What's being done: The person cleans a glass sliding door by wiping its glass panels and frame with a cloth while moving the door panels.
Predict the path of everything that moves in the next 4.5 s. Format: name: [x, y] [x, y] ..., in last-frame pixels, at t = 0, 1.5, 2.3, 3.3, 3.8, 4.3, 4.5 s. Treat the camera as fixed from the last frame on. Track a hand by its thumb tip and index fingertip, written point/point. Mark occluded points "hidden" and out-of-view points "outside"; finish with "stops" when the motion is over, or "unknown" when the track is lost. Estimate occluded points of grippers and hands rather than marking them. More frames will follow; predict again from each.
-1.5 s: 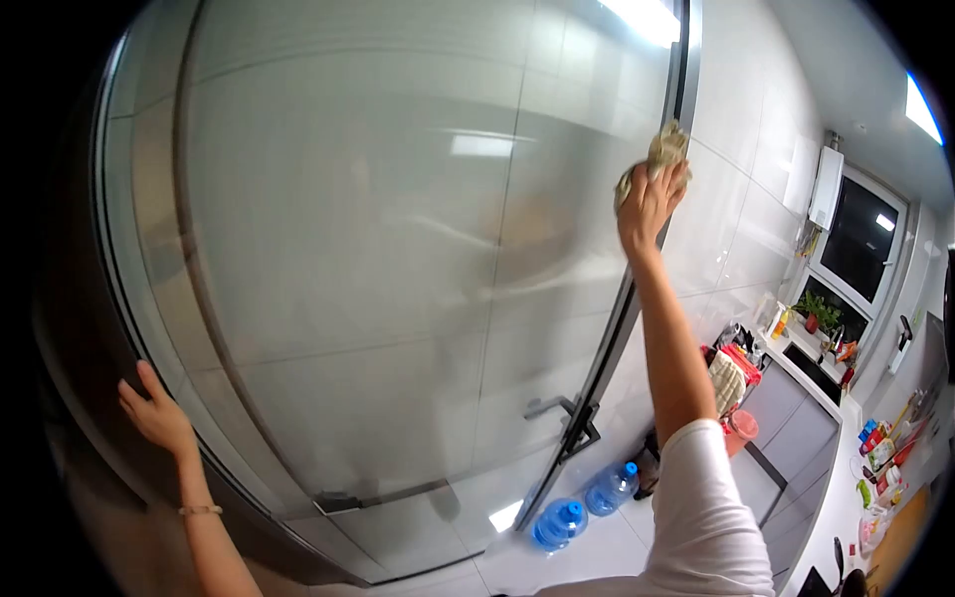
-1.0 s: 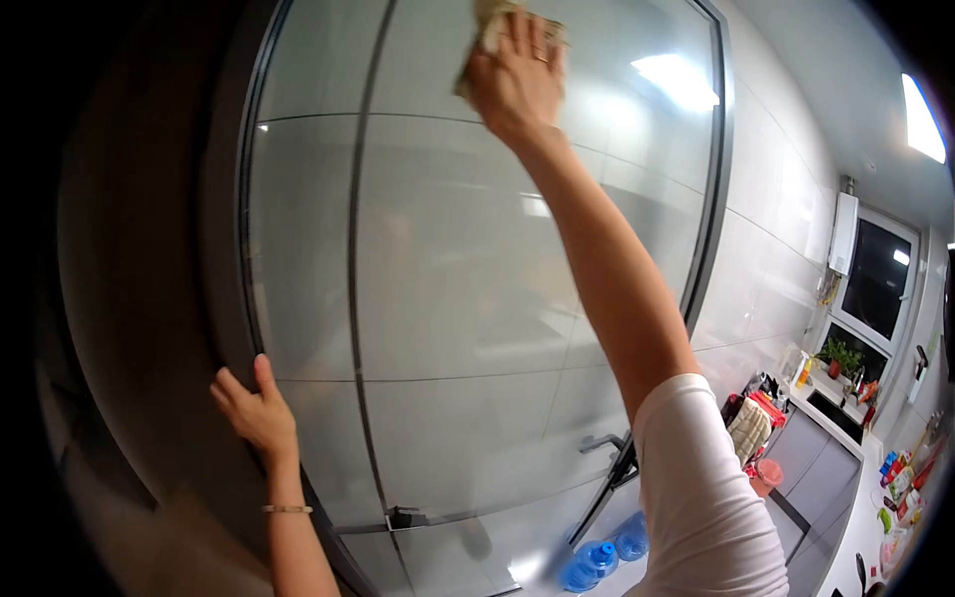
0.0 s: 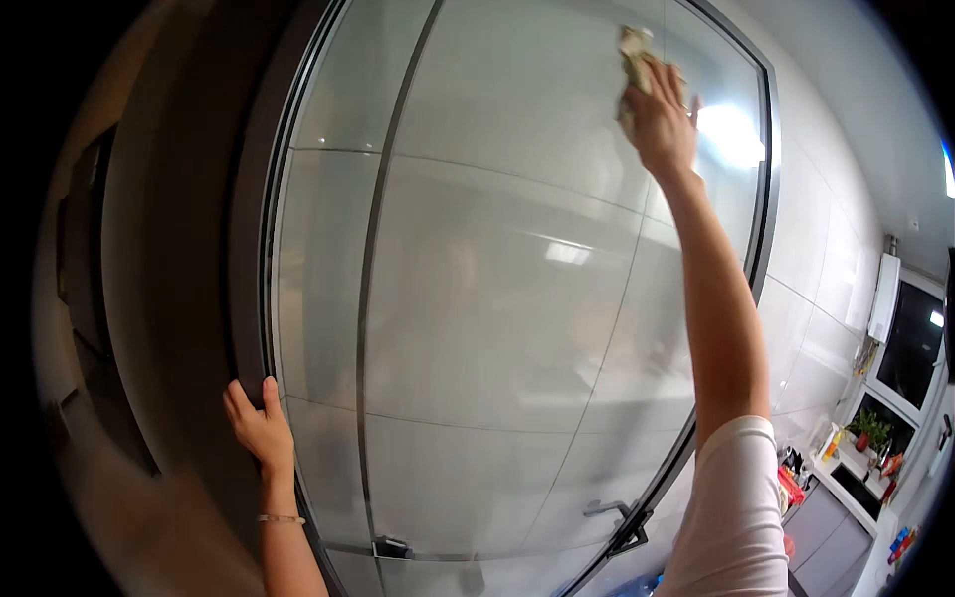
cream and green checked cloth: [642, 75] outside [750, 161] [732, 121] [696, 249] [624, 354] [660, 204]
left hand: [267, 378]/[240, 379] [269, 383]/[243, 383] [243, 385]/[215, 382] [248, 384]/[220, 379] [253, 379]/[225, 375] [261, 378]/[235, 373] [261, 378]/[235, 373]
right hand: [633, 94]/[635, 70] outside [743, 166]/[752, 147] [717, 126]/[734, 105] [673, 268]/[694, 230] [606, 376]/[612, 333] [652, 226]/[662, 185]

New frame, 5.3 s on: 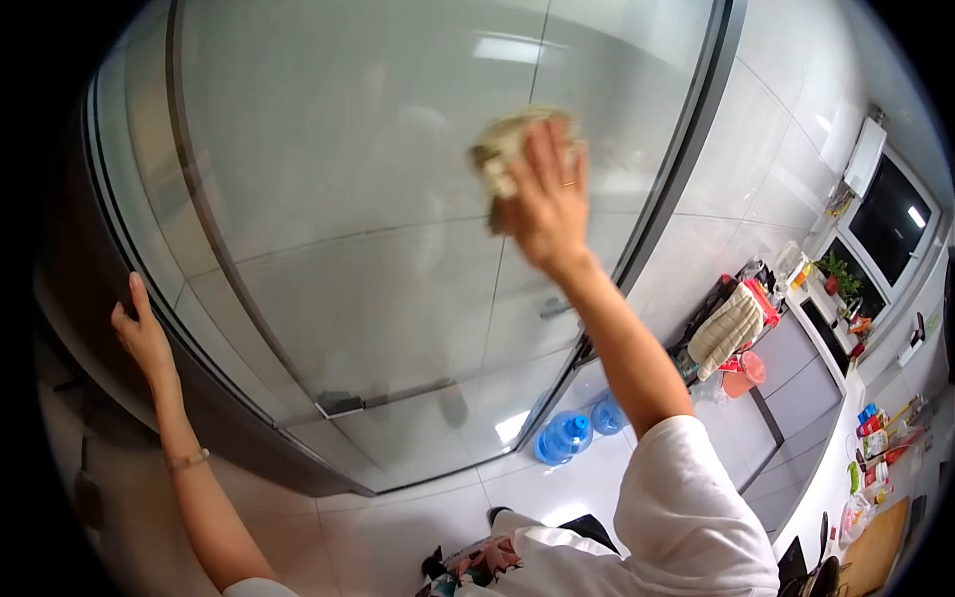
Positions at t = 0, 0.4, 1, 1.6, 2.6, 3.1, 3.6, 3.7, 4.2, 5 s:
cream and green checked cloth: [519, 157] [649, 153] [624, 198] [529, 180] [417, 72] [403, 260] [354, 204] [343, 191] [365, 403] [243, 248]
gray-framed glass door: [410, 164] [410, 164] [410, 164] [410, 164] [410, 164] [410, 164] [410, 164] [410, 164] [410, 164] [433, 131]
left hand: [132, 282]/[118, 299] [246, 533]/[225, 485] [328, 560]/[310, 528] [219, 518]/[186, 482] outside/[333, 572] outside/[357, 586] unknown
right hand: [511, 190]/[511, 147] [631, 163]/[658, 135] [609, 206]/[630, 181] [504, 211]/[508, 179] [378, 113]/[382, 49] [404, 284]/[376, 252] unknown

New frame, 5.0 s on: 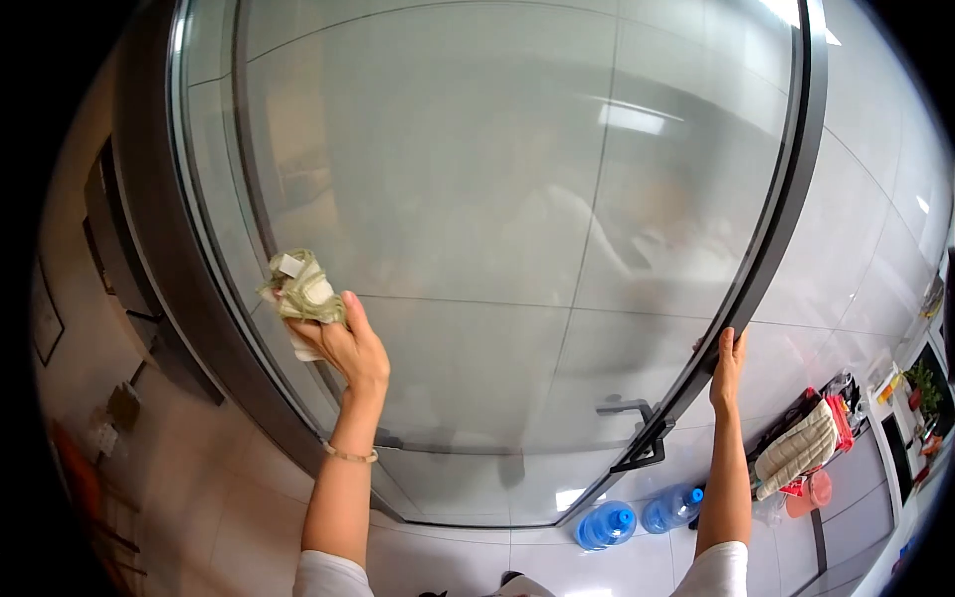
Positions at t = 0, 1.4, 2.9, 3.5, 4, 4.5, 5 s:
cream and green checked cloth: [303, 296] outside [722, 579] [565, 578] outside outside [236, 369]
gray-framed glass door: [492, 216] [556, 327] outside hidden hidden [111, 542] [107, 530]
left hand: [349, 297]/[314, 286] outside [745, 580]/[724, 582] unknown
right hand: [730, 326]/[723, 317] [741, 346]/[734, 334] [740, 563]/[686, 579] [572, 550]/[546, 559] outside outside [249, 428]/[224, 368]

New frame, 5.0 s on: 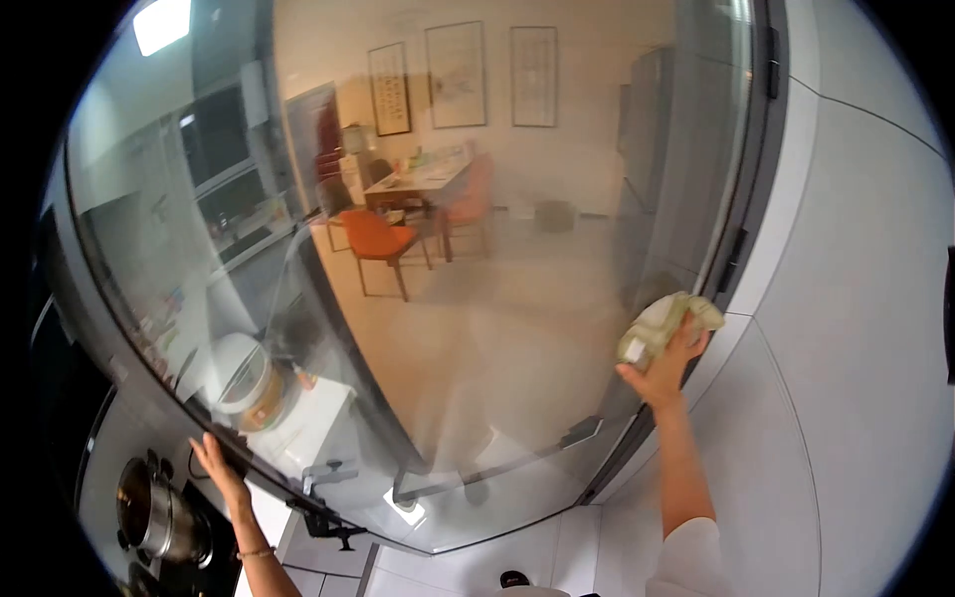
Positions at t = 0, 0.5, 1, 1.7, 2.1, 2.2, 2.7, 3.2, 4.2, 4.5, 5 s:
cream and green checked cloth: [664, 328] [644, 301] [289, 516] [275, 532] [276, 527] [271, 526] [284, 537] [259, 571] [250, 582] [239, 567] [250, 558]
gray-framed glass door: [433, 239] [360, 255] [250, 381] stops
left hand: [202, 436]/[191, 433] [172, 387]/[161, 372] unknown
right hand: [616, 365]/[658, 315] [608, 328]/[632, 304] [315, 519]/[310, 505] [289, 504]/[263, 499] [296, 502]/[271, 495] [290, 502]/[265, 493] [300, 513]/[279, 507] [287, 576]/[288, 516] [251, 558]/[249, 548] [253, 563]/[251, 555] [269, 572]/[246, 546]

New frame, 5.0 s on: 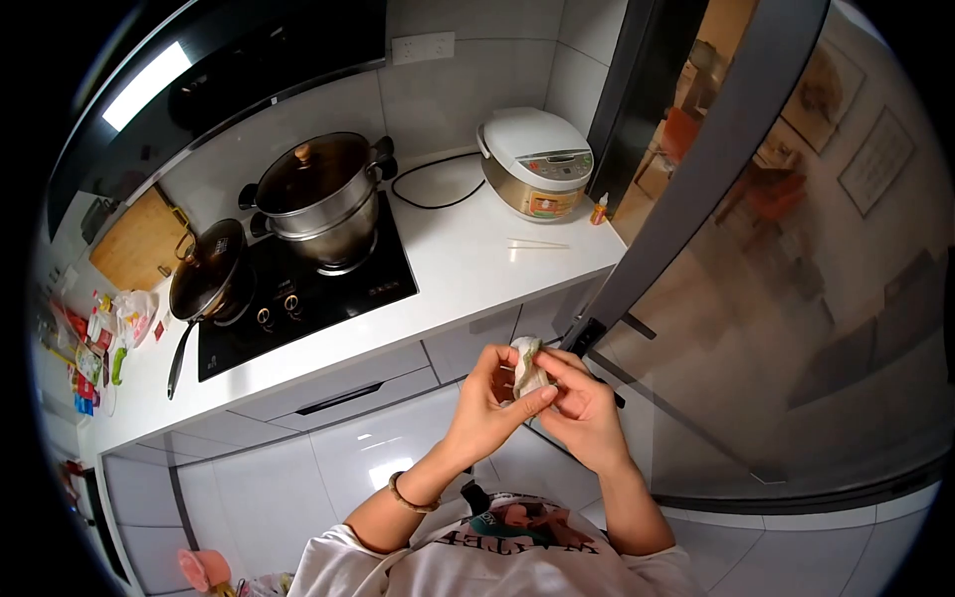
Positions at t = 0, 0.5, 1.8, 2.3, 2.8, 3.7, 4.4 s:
cream and green checked cloth: [528, 370] [534, 394] [484, 376] [531, 322] [506, 438] [604, 456] [667, 446]
left hand: [545, 386]/[528, 366] [527, 373]/[532, 375] [495, 348]/[493, 338] [421, 276]/[431, 266] [479, 436]/[475, 418] [650, 427]/[648, 410] unknown
right hand: [541, 403]/[538, 354] [553, 398]/[553, 378] [517, 406]/[526, 384] [631, 350]/[617, 292] [530, 427]/[530, 415] [685, 411]/[614, 402] [695, 460]/[680, 429]

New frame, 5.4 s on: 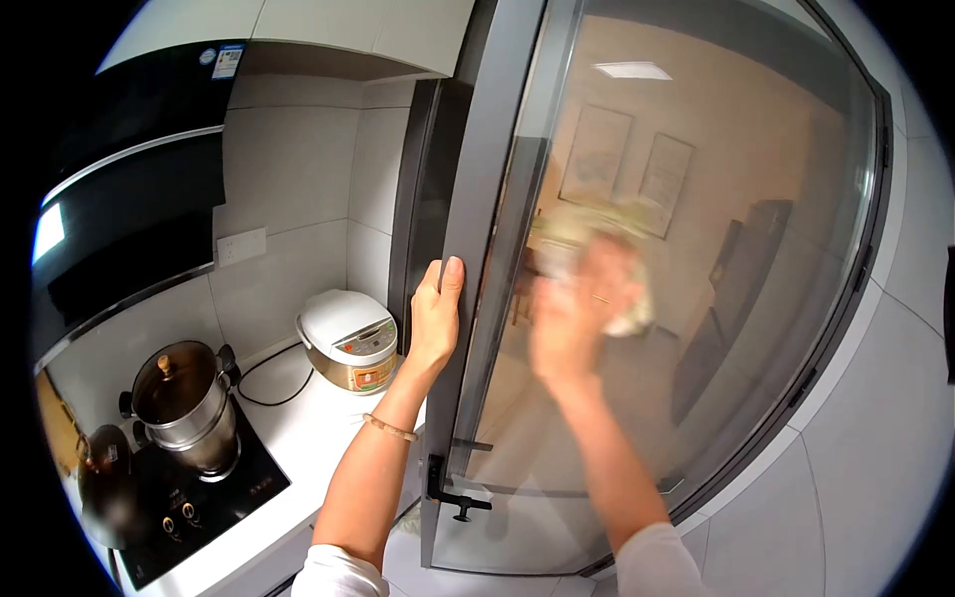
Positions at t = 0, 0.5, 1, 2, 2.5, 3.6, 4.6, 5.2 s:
cream and green checked cloth: [594, 261] [683, 209] [836, 300] [769, 143] [857, 243] [628, 26] [827, 98] [723, 9]
gray-framed glass door: [664, 298] [669, 298] [668, 277] [675, 278] [670, 261] [654, 262] [662, 227] [660, 224]
left hand: [451, 262]/[458, 285] [447, 260]/[458, 285] [446, 256]/[462, 279] [446, 255]/[459, 276] [427, 255]/[439, 277] [458, 217]/[462, 244] [469, 206]/[483, 236] [458, 218]/[464, 243]
right hand: [549, 285]/[590, 244] [642, 241]/[665, 193] [824, 284]/[840, 277] [742, 157]/[754, 120] [841, 232]/[857, 220] [593, 42]/[592, 7] [799, 75]/[812, 65] outside

